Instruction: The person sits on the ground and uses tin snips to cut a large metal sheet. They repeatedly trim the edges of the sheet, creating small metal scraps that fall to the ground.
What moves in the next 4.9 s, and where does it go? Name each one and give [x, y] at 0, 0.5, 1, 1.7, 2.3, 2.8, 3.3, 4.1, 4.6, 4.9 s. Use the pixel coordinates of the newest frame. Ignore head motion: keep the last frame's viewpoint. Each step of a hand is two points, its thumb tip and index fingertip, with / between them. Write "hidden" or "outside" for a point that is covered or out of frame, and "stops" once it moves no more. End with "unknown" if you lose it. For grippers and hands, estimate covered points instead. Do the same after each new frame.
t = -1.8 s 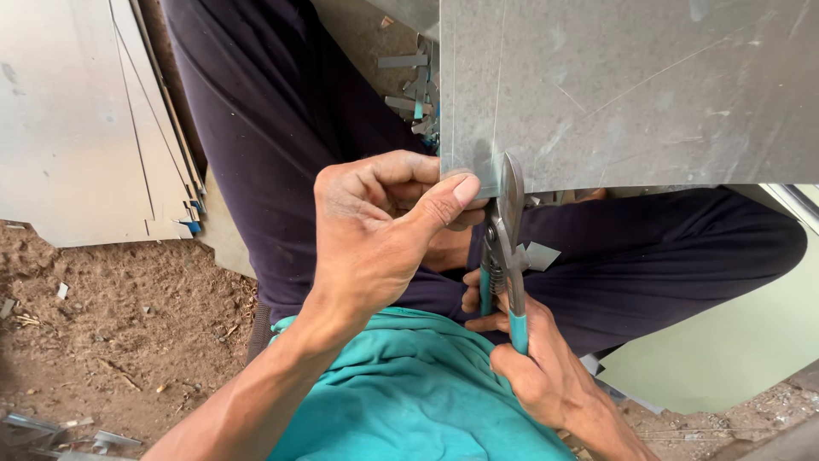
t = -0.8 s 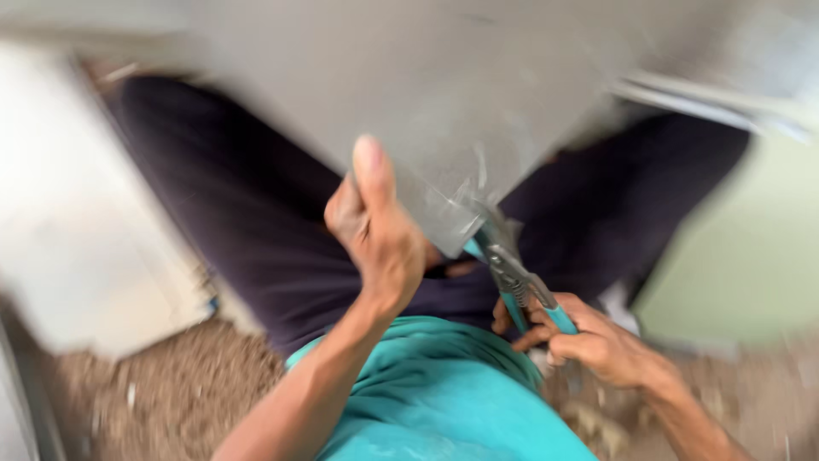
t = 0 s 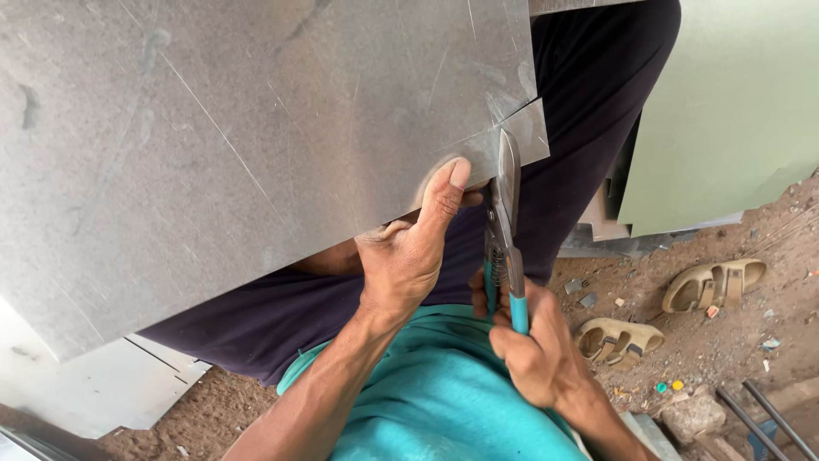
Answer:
tin snips with teal handles: [504, 233] [497, 236] [566, 269] [585, 263] [429, 269] [418, 287] [399, 261] [526, 233] [495, 179] [495, 174]
large grey metal sheet: [250, 134] [276, 82] [273, 61] [140, 132] [307, 57] [294, 71] [303, 85] [227, 94] [216, 137] [215, 146]
left hand: [455, 185]/[454, 166] [399, 151]/[419, 137] [498, 59]/[521, 89] [420, 265]/[375, 191] [233, 252]/[248, 237] [259, 253]/[272, 248] [263, 247]/[276, 237] [386, 139]/[406, 177] [433, 121]/[436, 102] [434, 118]/[434, 97]
right hand: [498, 333]/[479, 295] [541, 309]/[535, 293] [539, 329]/[532, 311] [548, 324]/[537, 306] [465, 377]/[440, 334] [440, 399]/[416, 332] [430, 362]/[407, 317] [508, 326]/[486, 266] [471, 289]/[459, 225] [475, 281]/[463, 243]

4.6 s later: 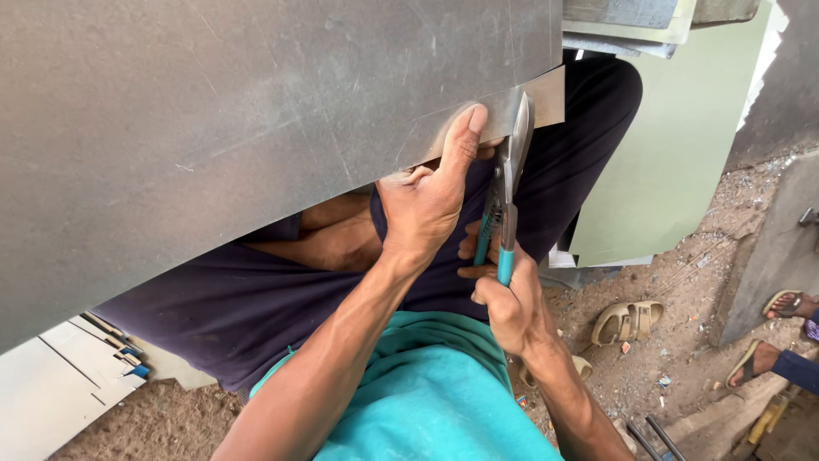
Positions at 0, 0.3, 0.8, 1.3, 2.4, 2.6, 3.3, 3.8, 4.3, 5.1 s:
tin snips with teal handles: [508, 190] [506, 187] [536, 181] [570, 202] [352, 269] [328, 251] [341, 234] [480, 240] [480, 218] [542, 267]
large grey metal sheet: [256, 122] [253, 131] [231, 111] [167, 106] [280, 76] [257, 92] [246, 110] [232, 115] [264, 122] [356, 110]
left hand: [472, 130]/[470, 115] [474, 127]/[469, 110] [460, 92]/[451, 118] [489, 153]/[492, 131] [193, 258]/[199, 244] [188, 261]/[194, 248] [86, 193]/[125, 220] [419, 166]/[415, 154] [454, 167]/[450, 156] [519, 116]/[494, 112]
right hand: [483, 287]/[468, 231] [484, 282]/[470, 248] [550, 236]/[551, 238] [538, 278]/[523, 264] [395, 358]/[357, 312] [375, 348]/[335, 298] [390, 307]/[381, 304] [468, 330]/[441, 277] [470, 302]/[450, 271] [526, 325]/[520, 317]

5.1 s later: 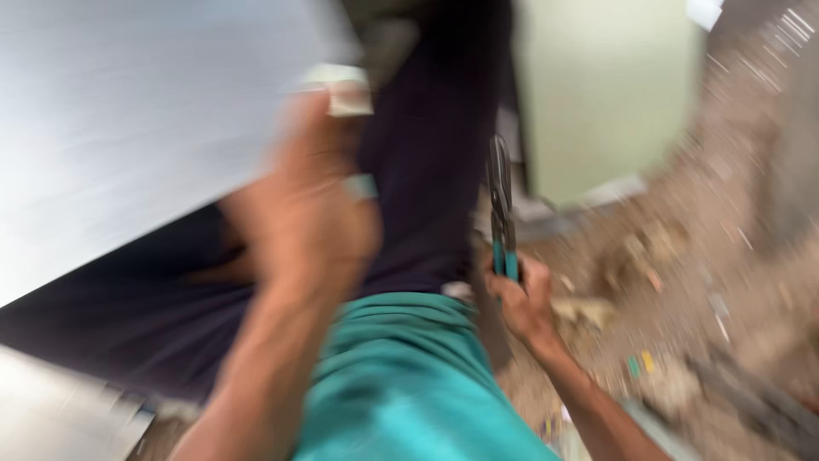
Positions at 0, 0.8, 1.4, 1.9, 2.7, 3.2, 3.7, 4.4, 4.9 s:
tin snips with teal handles: [502, 211] [618, 327] [575, 347] [481, 258] [341, 295] [325, 280] [340, 259] [392, 198] [395, 185]
large grey metal sheet: [141, 115] [403, 67] [403, 67] [49, 231] [214, 97] [237, 117] [238, 107] [115, 168] [121, 178]
tan strap sandal: [642, 256] [603, 291] hidden hidden hidden hidden hidden hidden hidden
tan strap sandal: [582, 314] [582, 314] [556, 385] hidden hidden hidden hidden hidden hidden
left hand: [315, 61]/[307, 65] [390, 177]/[388, 161] [317, 246]/[283, 187] outside [153, 326]/[166, 311] [156, 325]/[173, 308] [59, 255]/[120, 287] [327, 140]/[322, 116] [318, 137]/[315, 118]
right hand: [499, 278]/[492, 271] [625, 346]/[633, 347] [598, 389]/[607, 386] [489, 335]/[474, 323] [386, 389]/[351, 331] [374, 371]/[341, 325] [389, 325]/[382, 321] [389, 304]/[362, 247] [388, 282]/[376, 268]

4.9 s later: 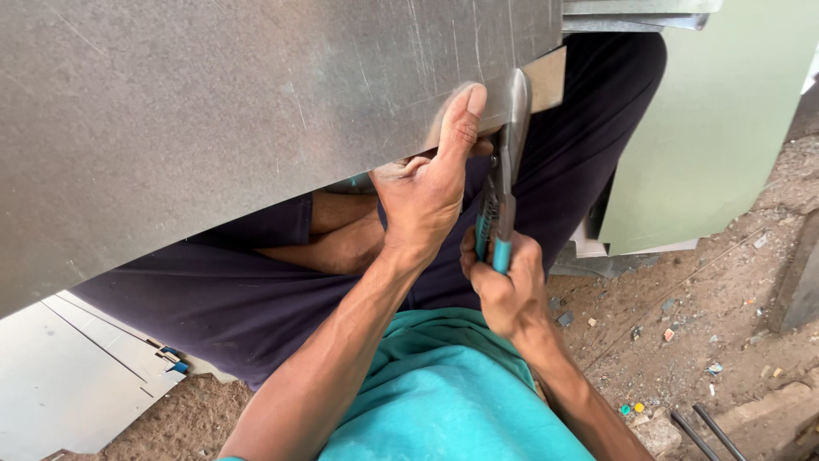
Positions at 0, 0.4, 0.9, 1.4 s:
tin snips with teal handles: [504, 177] [505, 191] [483, 225] [485, 201]
large grey metal sheet: [256, 109] [199, 94] [265, 26] outside
left hand: [470, 110]/[464, 94] [463, 110]/[452, 120] [432, 172]/[428, 160] [780, 245]/[765, 233]
right hand: [474, 266]/[462, 251] [517, 255]/[516, 250] [477, 285]/[469, 281] [480, 280]/[479, 261]

